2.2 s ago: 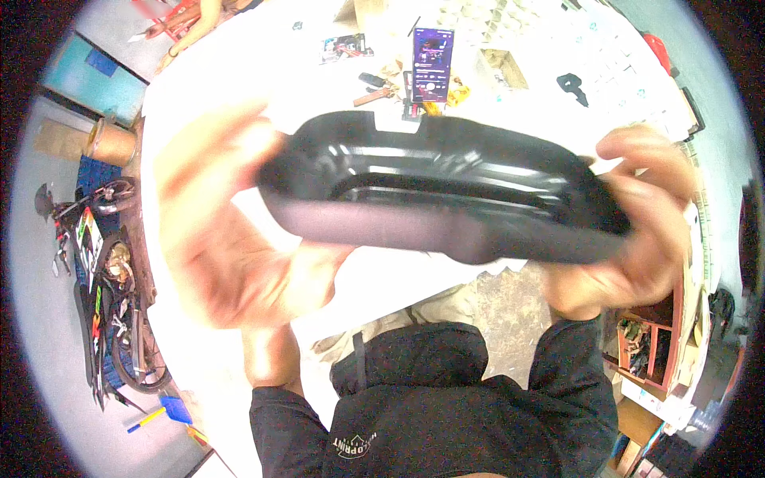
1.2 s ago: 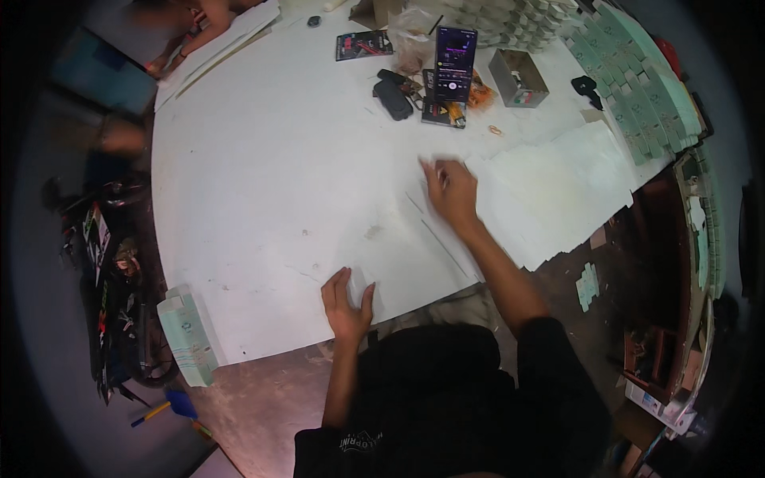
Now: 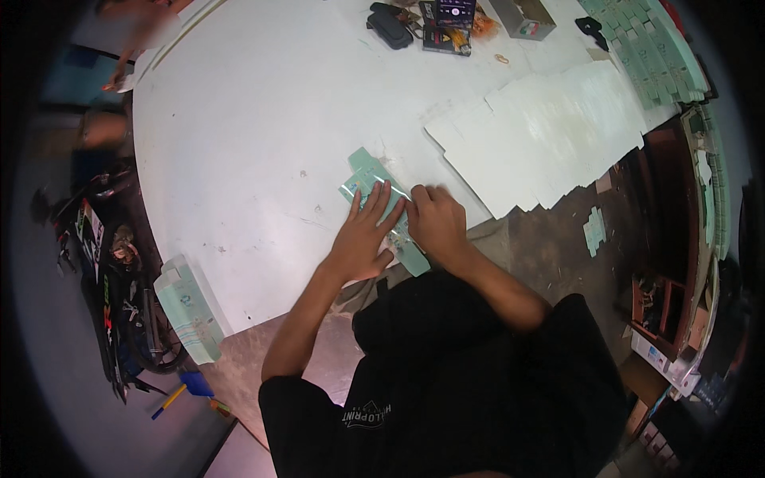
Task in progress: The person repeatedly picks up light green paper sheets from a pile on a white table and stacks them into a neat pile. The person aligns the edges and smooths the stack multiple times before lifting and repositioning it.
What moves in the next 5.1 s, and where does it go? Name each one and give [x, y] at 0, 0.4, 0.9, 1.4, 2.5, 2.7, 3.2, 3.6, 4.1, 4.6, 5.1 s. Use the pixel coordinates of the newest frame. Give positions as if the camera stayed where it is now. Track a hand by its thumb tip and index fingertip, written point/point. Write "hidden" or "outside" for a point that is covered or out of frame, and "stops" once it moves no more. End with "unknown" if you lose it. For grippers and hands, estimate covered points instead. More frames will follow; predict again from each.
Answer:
light green carton sheet: [382, 209] [393, 212] [377, 226] hidden hidden hidden hidden hidden hidden hidden hidden
light green carton sheet: hidden [469, 165] [436, 180] [395, 227] hidden hidden hidden hidden hidden hidden hidden
light green carton sheet: hidden hidden hidden [440, 187] [392, 228] [389, 234] hidden hidden hidden hidden hidden
light green carton sheet: hidden hidden hidden hidden [466, 156] [428, 190] [397, 228] [396, 230] [379, 240] hidden hidden
light green carton sheet: hidden hidden hidden hidden hidden hidden hidden [442, 174] [408, 200] [387, 231] [388, 230]
light green carton sheet: hidden hidden hidden hidden hidden hidden hidden hidden hidden [475, 161] [458, 175]
left hand: [386, 244]/[400, 202] [415, 220]/[409, 183] [401, 225]/[391, 188] [406, 256]/[413, 203] [390, 262]/[413, 217] [400, 245]/[408, 214] [396, 243]/[401, 204] [406, 254]/[413, 208] [394, 269]/[388, 215] [387, 259]/[407, 213] [399, 233]/[408, 206]
right hand: [415, 210]/[413, 200] [477, 195]/[482, 169] [429, 204]/[437, 179] [459, 198]/[468, 172] [466, 188]/[468, 165] [447, 208]/[451, 179] [411, 207]/[413, 206] [470, 186]/[481, 156] [433, 216]/[434, 190] [413, 216]/[420, 200] [445, 203]/[444, 174]

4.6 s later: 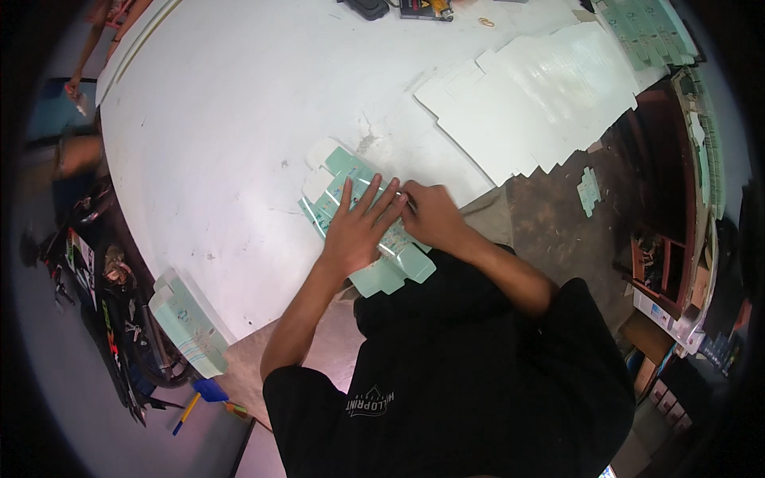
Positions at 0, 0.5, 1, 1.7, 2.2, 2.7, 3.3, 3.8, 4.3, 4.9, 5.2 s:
light green carton sheet: [464, 129] [446, 144] [423, 153] [361, 216] hidden hidden hidden hidden hidden hidden hidden
light green carton sheet: hidden hidden hidden [403, 163] [398, 141] [394, 160] [388, 196] hidden hidden hidden hidden
light green carton sheet: hidden hidden hidden hidden hidden hidden [432, 148] [396, 193] hidden hidden hidden
light green carton sheet: hidden hidden hidden hidden hidden hidden hidden [452, 123] [403, 189] hidden hidden
light green carton sheet: hidden hidden hidden hidden hidden hidden hidden hidden [485, 106] [428, 168] [410, 179]
left hand: [381, 242]/[396, 191] [390, 214]/[396, 184] [384, 214]/[393, 182] [377, 235]/[374, 200] [384, 223]/[384, 189] [380, 214]/[388, 174] [399, 209]/[411, 175] [412, 216]/[417, 175] [404, 227]/[420, 175] [393, 210]/[427, 171] [393, 214]/[426, 173]
right hand: [403, 194]/[408, 176] [436, 176]/[432, 146] [412, 174]/[418, 146] [411, 183]/[408, 158] [415, 181]/[412, 151] [407, 176]/[404, 162] [438, 157]/[437, 135] [470, 151]/[474, 125] [461, 149]/[472, 125] [436, 166]/[440, 171] [423, 176]/[426, 178]

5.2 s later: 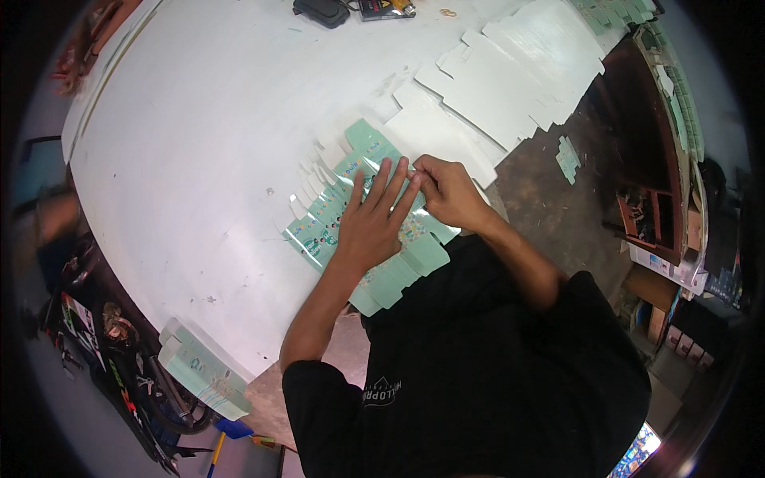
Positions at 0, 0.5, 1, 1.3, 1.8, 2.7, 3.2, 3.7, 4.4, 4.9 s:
light green carton sheet: hidden [441, 126] [396, 176] [394, 179] [396, 198] hidden hidden hidden hidden hidden
light green carton sheet: hidden hidden hidden hidden [422, 143] [398, 188] hidden hidden hidden hidden
light green carton sheet: hidden hidden hidden hidden hidden [459, 94] [405, 185] [403, 187] hidden hidden
light green carton sheet: hidden hidden hidden hidden hidden hidden hidden [447, 119] [408, 182] [400, 189]
left hand: [388, 223]/[415, 177] [389, 221]/[412, 177] [397, 219]/[409, 174] [401, 221]/[412, 173] [427, 237]/[406, 182] [424, 232]/[412, 170] [394, 210]/[415, 170] [430, 247]/[417, 170] [427, 212]/[422, 165] [416, 195]/[420, 162]
right hand: [412, 180]/[415, 181] [497, 134]/[501, 116] [408, 154]/[395, 152] [406, 161]/[391, 158] [436, 161]/[436, 133] [467, 136]/[473, 110] [420, 165]/[419, 158] [470, 139]/[461, 112] [427, 177]/[423, 169] [458, 139]/[463, 115]

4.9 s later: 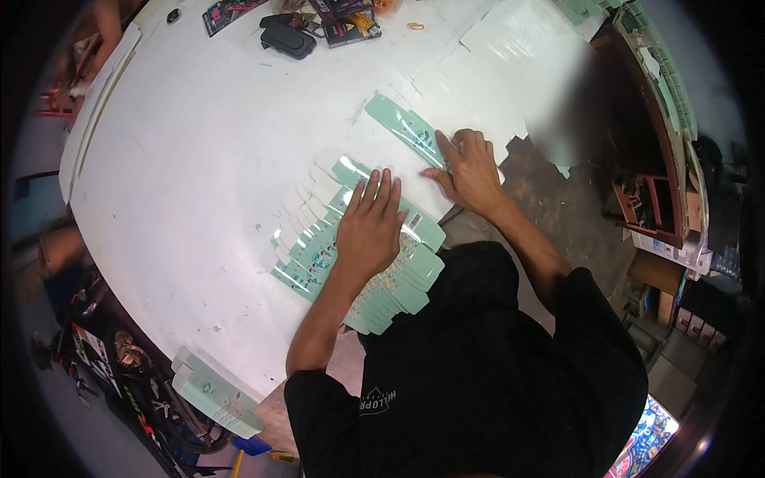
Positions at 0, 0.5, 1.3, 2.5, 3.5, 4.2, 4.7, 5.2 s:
light green carton sheet: [421, 137] [396, 198] hidden hidden hidden hidden hidden hidden
light green carton sheet: hidden [448, 112] [380, 211] hidden hidden hidden hidden hidden
light green carton sheet: hidden hidden [419, 157] [396, 197] hidden hidden hidden hidden
light green carton sheet: hidden hidden hidden hidden hidden [406, 155] [396, 196] hidden
light green carton sheet: hidden hidden hidden hidden hidden hidden [434, 127] [404, 191]
left hand: [401, 213]/[401, 180] [419, 234]/[410, 186] [409, 229]/[395, 191] [419, 221]/[410, 181] [405, 207]/[414, 168] [394, 218]/[401, 170] [416, 217]/[410, 177] [415, 232]/[425, 178]
right hand: [438, 154]/[440, 129] [467, 133]/[470, 111] [429, 183]/[432, 160] [464, 141]/[458, 116] [424, 166]/[419, 143] [417, 171]/[415, 156] [457, 136]/[452, 111] [475, 124]/[477, 100]

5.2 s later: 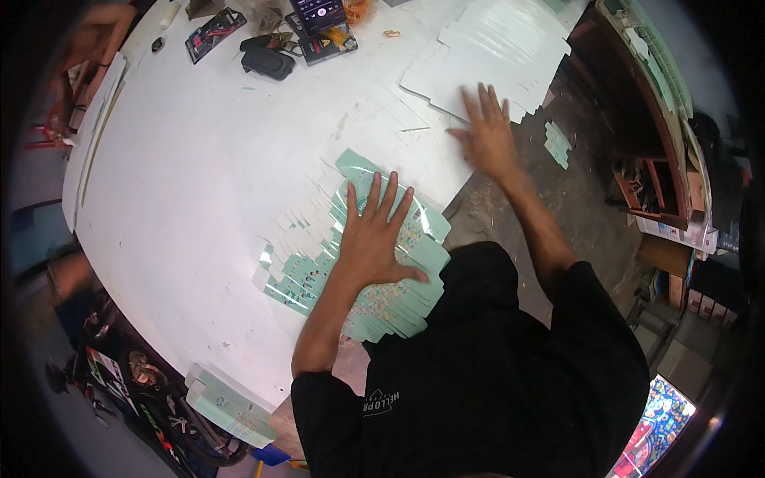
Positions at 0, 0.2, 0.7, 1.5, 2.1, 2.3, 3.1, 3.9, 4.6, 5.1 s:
light green carton sheet: [448, 86] [421, 134] [398, 204] hidden hidden hidden hidden hidden hidden hidden
light green carton sheet: hidden hidden [452, 98] [393, 202] hidden hidden hidden hidden hidden hidden
light green carton sheet: hidden hidden hidden [461, 78] [395, 187] [396, 191] [391, 193] hidden hidden hidden
light green carton sheet: hidden hidden hidden hidden hidden hidden hidden [405, 178] [394, 195] hidden
light green carton sheet: hidden hidden hidden hidden hidden hidden hidden hidden [410, 138] [402, 190]
left hand: [407, 242]/[412, 189] [417, 228]/[411, 190] [416, 240]/[409, 186] [416, 237]/[409, 187] [412, 229]/[408, 180] [425, 247]/[416, 182] [417, 222]/[408, 178] [405, 224]/[412, 178] [408, 214]/[414, 171] [425, 224]/[411, 177]
right hand: [458, 130]/[458, 106] [445, 144]/[437, 123] [420, 165]/[419, 150] [430, 151]/[433, 143] [410, 179]/[407, 180] [413, 175]/[413, 187] [425, 213]/[418, 202] [424, 171]/[422, 162] [431, 154]/[427, 134] [479, 108]/[479, 85]

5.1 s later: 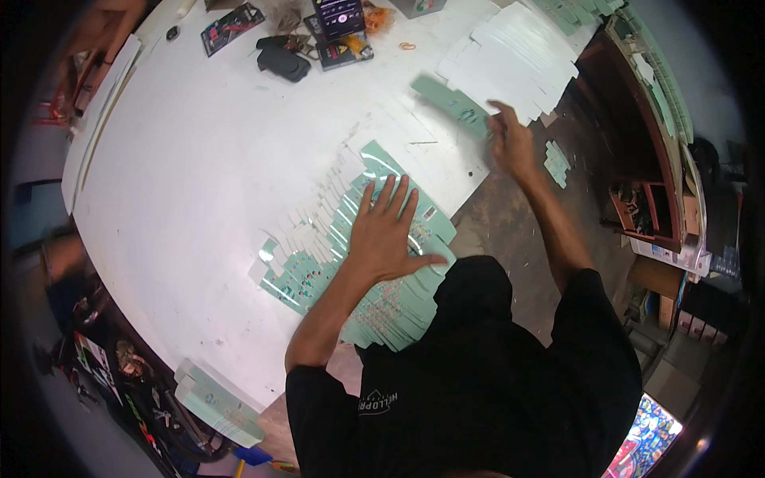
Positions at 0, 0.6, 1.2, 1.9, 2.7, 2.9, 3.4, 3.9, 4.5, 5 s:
light green carton sheet: [459, 110] [404, 206] hidden hidden hidden hidden hidden hidden hidden hidden
light green carton sheet: hidden [478, 80] [410, 195] hidden hidden hidden hidden hidden hidden hidden
light green carton sheet: hidden hidden hidden [419, 178] [400, 210] hidden hidden hidden hidden hidden
light green carton sheet: hidden hidden hidden hidden [439, 138] [413, 197] [400, 205] hidden hidden hidden
light green carton sheet: hidden hidden hidden hidden hidden hidden [435, 141] [409, 206] hidden hidden
light green carton sheet: hidden hidden hidden hidden hidden hidden hidden [491, 71] [412, 205] [403, 205]
light green carton sheet: hidden hidden hidden hidden hidden hidden hidden hidden [492, 76] [460, 109]
left hand: [425, 236]/[414, 189] [422, 261]/[417, 190] [406, 228]/[424, 186] [419, 226]/[414, 179] [423, 226]/[426, 193] [419, 234]/[420, 187] [422, 222]/[414, 187] [430, 246]/[416, 187] [407, 232]/[425, 185] [433, 232]/[417, 193]
right hand: [484, 125]/[486, 102] [477, 118]/[483, 100] [427, 181]/[426, 183] [425, 174]/[424, 169] [447, 157]/[442, 131] [427, 176]/[426, 172] [450, 146]/[449, 126] [479, 108]/[489, 89] [420, 193]/[414, 185] [485, 118]/[485, 96]

